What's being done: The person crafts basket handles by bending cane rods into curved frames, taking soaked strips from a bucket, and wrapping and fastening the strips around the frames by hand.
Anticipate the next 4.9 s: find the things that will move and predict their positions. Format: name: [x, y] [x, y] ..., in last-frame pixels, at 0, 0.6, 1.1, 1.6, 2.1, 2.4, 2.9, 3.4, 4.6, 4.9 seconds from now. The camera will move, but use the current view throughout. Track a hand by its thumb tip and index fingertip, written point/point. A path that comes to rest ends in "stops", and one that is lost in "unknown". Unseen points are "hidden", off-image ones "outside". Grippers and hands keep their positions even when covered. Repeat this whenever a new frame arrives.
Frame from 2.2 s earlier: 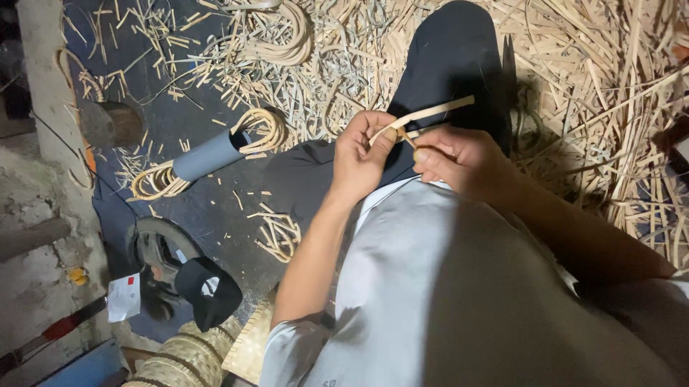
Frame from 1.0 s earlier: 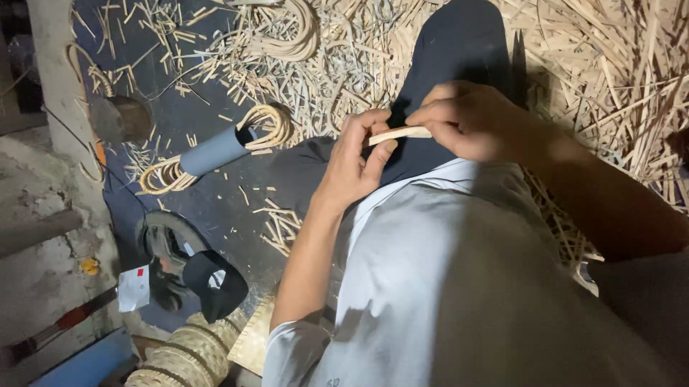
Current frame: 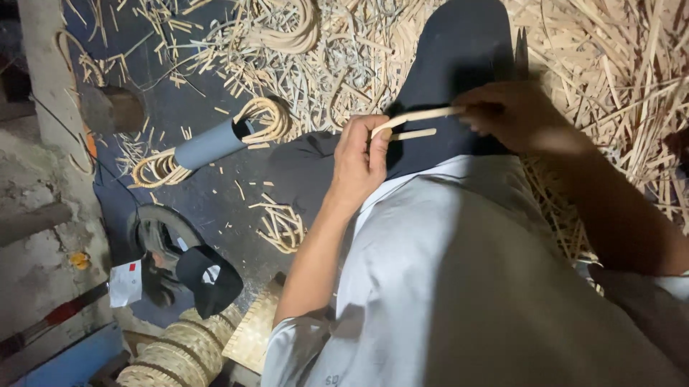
bent pale cane rod: [401, 119] [392, 112] [396, 113] [394, 114] [400, 132] [406, 134] [400, 128] [355, 115] [358, 143] [342, 143]
thin brown wrapping strip: [415, 111] [396, 136] [398, 138] [419, 143] [404, 115] [401, 98] [401, 109] [382, 171] [486, 134] [355, 139]
left hand: [384, 130]/[381, 122] [378, 126]/[376, 121] [384, 123]/[386, 118] [380, 124]/[381, 119] [397, 139]/[395, 135] [393, 140]/[393, 133] [386, 140]/[384, 127] [352, 131]/[344, 109] [371, 136]/[369, 129] [343, 129]/[335, 119]
right hand: [465, 116]/[457, 104] [404, 160]/[409, 173] [402, 164]/[412, 179] [426, 131]/[417, 118] [405, 121]/[413, 112] [399, 116]/[417, 125] [396, 108]/[405, 102] [380, 154]/[365, 136] [376, 139]/[379, 133] [371, 148]/[369, 137]

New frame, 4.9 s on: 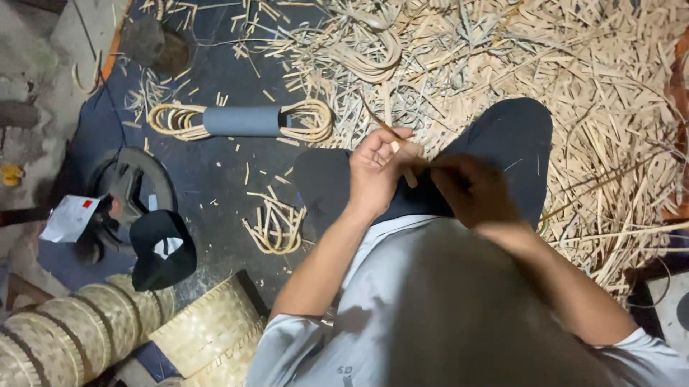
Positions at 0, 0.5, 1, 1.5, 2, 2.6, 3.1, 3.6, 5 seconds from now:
bent pale cane rod: [402, 161] [373, 151] [368, 134] [429, 145] [424, 133] [482, 151] [434, 153] [404, 164] [459, 199]
thin brown wrapping strip: [420, 161] [426, 159] [415, 184] [460, 180] [439, 167] [524, 172] [459, 192] [442, 181] [477, 204]
green-handled scissors: [553, 170] [553, 170] [553, 170] [553, 170] [559, 279] [541, 237] [591, 165] [588, 144] [588, 144]
left hand: [409, 150]/[407, 139] [371, 122]/[380, 120] [372, 128]/[363, 124] [440, 143]/[439, 113] [448, 131]/[450, 116] [509, 174]/[503, 146] [457, 162]/[456, 133] [431, 164]/[427, 161] [456, 204]/[464, 189]
right hand: [436, 173]/[435, 164] [470, 188]/[469, 179] [602, 227]/[594, 232] [512, 229]/[524, 228] [544, 299]/[558, 295] [520, 244]/[549, 210] [576, 175]/[595, 194] [484, 175]/[485, 160] [486, 206]/[477, 201]

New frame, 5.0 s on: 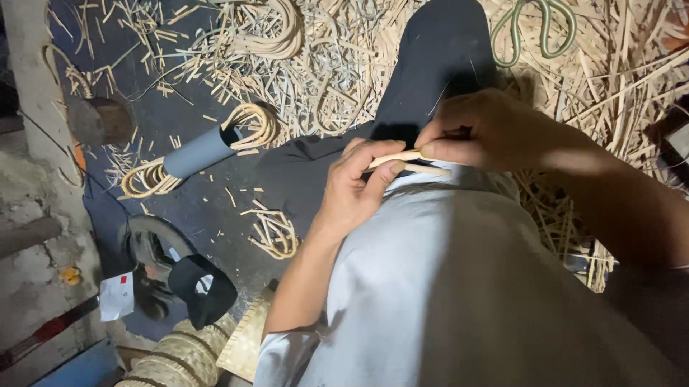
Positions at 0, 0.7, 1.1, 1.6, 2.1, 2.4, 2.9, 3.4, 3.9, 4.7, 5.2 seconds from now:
bent pale cane rod: [401, 156] [402, 161] [399, 149] [405, 126] [400, 119] [395, 117] [396, 120] [397, 127] [406, 143] [399, 132] [396, 125]
thin brown wrapping strip: [422, 154] [421, 157] [421, 140] [414, 117] [406, 125] [400, 140] [398, 148] [397, 143] [410, 121] [395, 137] [391, 134]
left hand: [398, 164]/[400, 144] [403, 165]/[401, 155] [392, 160]/[389, 143] [391, 138]/[387, 128] [392, 133]/[385, 123] [383, 128]/[381, 121] [385, 132]/[382, 127] [387, 137]/[386, 131] [393, 155]/[395, 145] [386, 140]/[391, 134] [383, 136]/[386, 126]
right hand: [432, 152]/[424, 148] [432, 158]/[418, 156] [446, 138]/[435, 132] [448, 127]/[436, 125] [417, 128]/[414, 121] [410, 152]/[404, 153] [404, 166]/[403, 174] [413, 165]/[393, 155] [390, 127]/[405, 140] [497, 98]/[494, 99] [419, 155]/[398, 137]

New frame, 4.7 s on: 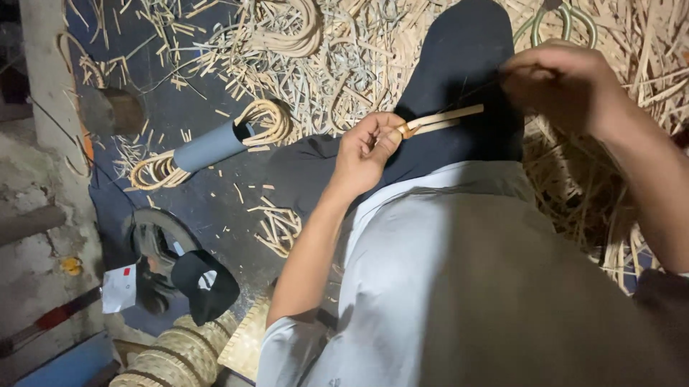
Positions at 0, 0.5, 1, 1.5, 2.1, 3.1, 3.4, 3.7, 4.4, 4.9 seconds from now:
bent pale cane rod: [411, 126] [408, 119] [411, 124] [414, 138] [404, 125] [420, 152] [422, 141] [410, 126] [410, 141] [419, 153]
thin brown wrapping strip: [407, 131] [404, 127] [416, 157] [442, 136] [417, 182] [415, 151] [412, 135] [437, 149] [438, 148] [418, 111]
left hand: [398, 133]/[403, 127] [395, 129]/[398, 120] [397, 134]/[402, 120] [404, 146]/[398, 151] [388, 134]/[388, 134] [402, 158]/[405, 145] [405, 146]/[407, 136] [391, 133]/[396, 125] [404, 141]/[411, 139] [408, 156]/[401, 150]
right hand: [510, 94]/[506, 95] [432, 147]/[412, 129] [420, 157]/[414, 152] [412, 128]/[407, 121] [415, 165]/[405, 152] [410, 135]/[412, 144] [419, 128]/[429, 142] [511, 84]/[526, 94] [418, 141]/[413, 136] [417, 135]/[421, 135]

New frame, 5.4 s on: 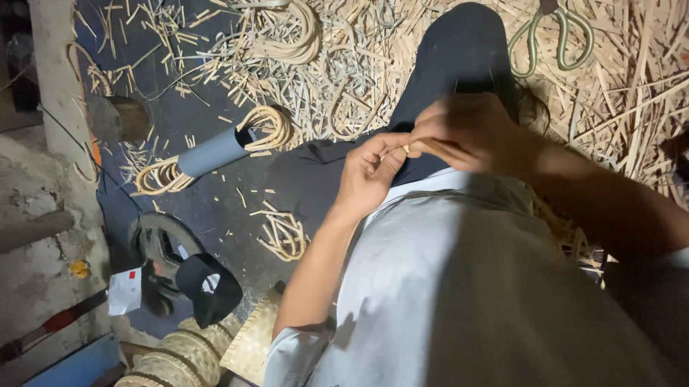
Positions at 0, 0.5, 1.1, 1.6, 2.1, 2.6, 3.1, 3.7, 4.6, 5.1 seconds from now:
bent pale cane rod: [411, 148] [411, 153] [423, 157] [425, 159] [431, 157] [416, 135] [409, 143] [424, 154] [405, 142] [424, 151]
thin brown wrapping strip: [436, 145] [426, 156] [420, 124] [421, 116] [432, 94] [418, 172] [423, 169] [430, 113] [408, 145] [435, 128]
left hand: [403, 151]/[412, 139] [402, 152]/[410, 145] [412, 162]/[412, 155] [411, 165]/[413, 160] [414, 163]/[418, 148] [396, 145]/[404, 136] [405, 143]/[414, 138] [411, 163]/[409, 145] [397, 149]/[403, 140] [417, 161]/[411, 144]
right hand: [411, 150]/[412, 138] [415, 149]/[413, 140] [418, 138]/[420, 135] [413, 139]/[421, 137] [417, 144]/[423, 159] [587, 64]/[617, 68] [429, 170]/[416, 162] [416, 132]/[417, 140] [428, 174]/[414, 168] [417, 124]/[416, 122]

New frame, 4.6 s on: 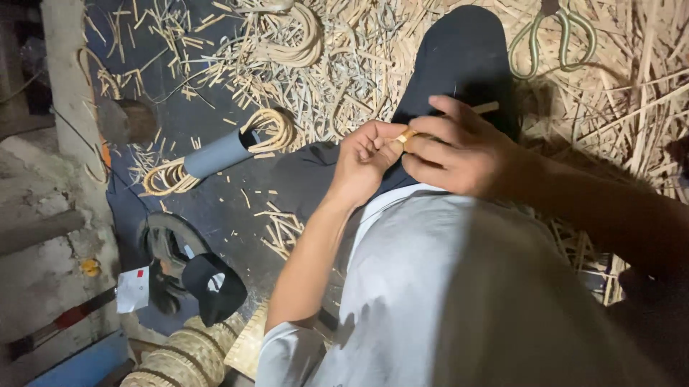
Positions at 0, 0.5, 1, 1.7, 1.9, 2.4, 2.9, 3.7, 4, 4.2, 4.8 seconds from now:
bent pale cane rod: [407, 135] [425, 143] [418, 129] [409, 151] [422, 145] [416, 131] [418, 123] [425, 141] [430, 137] [418, 119] [415, 113]
thin brown wrapping strip: [410, 138] [437, 121] [431, 133] [438, 164] [426, 137] [421, 130] [423, 123] [427, 134] [382, 68] [393, 128] [427, 158]
left hand: [399, 143]/[405, 133] [419, 153]/[412, 137] [401, 142]/[401, 132] [414, 151]/[414, 142] [412, 155]/[408, 141] [402, 142]/[402, 133] [405, 134]/[407, 129] [425, 151]/[418, 140] [417, 145]/[420, 131] [402, 131]/[403, 120] [399, 128]/[403, 118]
right hand: [429, 165]/[415, 159] [419, 117]/[418, 116] [539, 70]/[541, 63] [425, 141]/[415, 130] [413, 124]/[415, 120] [491, 86]/[487, 98] [453, 141]/[434, 132] [428, 117]/[429, 116] [425, 115]/[429, 117] [443, 133]/[453, 110] [468, 131]/[464, 118]

